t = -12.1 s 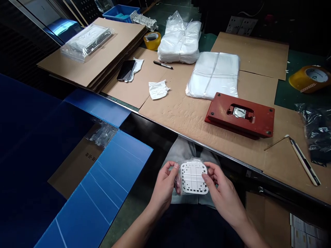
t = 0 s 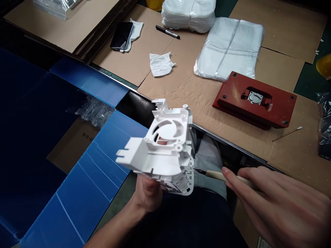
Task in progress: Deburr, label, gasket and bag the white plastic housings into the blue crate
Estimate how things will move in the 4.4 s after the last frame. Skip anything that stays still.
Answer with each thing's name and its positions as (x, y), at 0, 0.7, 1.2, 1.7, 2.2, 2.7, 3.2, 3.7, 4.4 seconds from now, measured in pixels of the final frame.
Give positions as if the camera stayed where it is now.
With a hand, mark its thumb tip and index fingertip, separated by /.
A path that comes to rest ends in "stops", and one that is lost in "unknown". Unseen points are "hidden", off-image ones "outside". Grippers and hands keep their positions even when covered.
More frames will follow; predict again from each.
white plastic housing: hidden (162, 148) (173, 143) (162, 132) (151, 131) (154, 134) (155, 133) (155, 135) (152, 133)
cream-handled deburring knife: (225, 177) (238, 159) (220, 163) (227, 162) (217, 162) (221, 160) (219, 160) (219, 160) (213, 166)
right hand: (244, 190)/(225, 173) (240, 165)/(231, 161) (217, 161)/(211, 152) (221, 164)/(218, 150) (211, 163)/(208, 149) (209, 162)/(208, 145) (202, 163)/(206, 153) (202, 163)/(206, 155) (195, 171)/(202, 158)

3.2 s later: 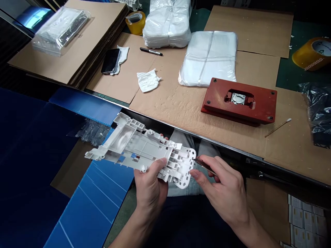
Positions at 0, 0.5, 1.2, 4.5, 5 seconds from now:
white plastic housing: (144, 149) (144, 151) (142, 149) hidden (195, 177)
cream-handled deburring knife: (208, 167) (209, 167) (203, 174) (210, 163) (239, 147)
right hand: (192, 172)/(196, 161) (192, 172)/(197, 163) (186, 182)/(193, 166) (200, 166)/(202, 171) (223, 147)/(223, 151)

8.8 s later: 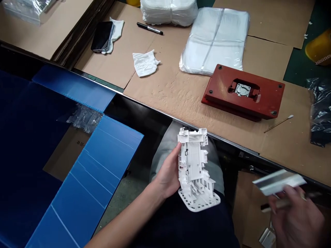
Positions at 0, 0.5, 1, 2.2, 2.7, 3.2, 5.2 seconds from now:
white plastic housing: (195, 169) (194, 171) (194, 170) (180, 215) (187, 207) (187, 197) hidden
cream-handled deburring knife: hidden (214, 170) (225, 167) (207, 219) (205, 210) (203, 203) outside
silver label plate with yellow strips: hidden (202, 162) (196, 160) (181, 203) (189, 195) (190, 187) hidden
left hand: (181, 143)/(196, 145) (189, 151)/(198, 147) (182, 146)/(194, 147) (191, 243)/(178, 174) (197, 228)/(184, 172) (197, 216)/(185, 170) unknown

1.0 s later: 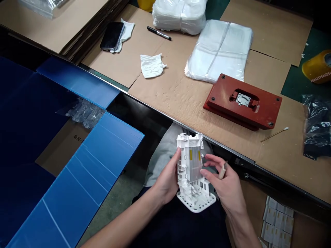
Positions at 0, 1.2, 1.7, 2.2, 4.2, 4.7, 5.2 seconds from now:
white plastic housing: (193, 172) (177, 217) (183, 209) (184, 200) hidden (221, 131) (228, 132)
cream-handled deburring knife: (222, 172) (203, 221) (201, 213) (199, 206) outside (299, 204) (257, 192)
silver label plate with yellow strips: (195, 163) (178, 204) (185, 197) (187, 190) hidden hidden hidden
black gasket strip: (317, 136) (317, 136) (317, 136) (317, 136) (324, 133) (309, 164) (242, 155)
left hand: (182, 148)/(194, 150) (186, 244)/(177, 176) (192, 231)/(182, 174) (192, 219)/(183, 173) unknown
right hand: (202, 168)/(205, 157) (180, 222)/(183, 194) (187, 212)/(186, 191) (187, 203)/(187, 188) outside (294, 185)/(281, 175) (245, 181)/(238, 173)

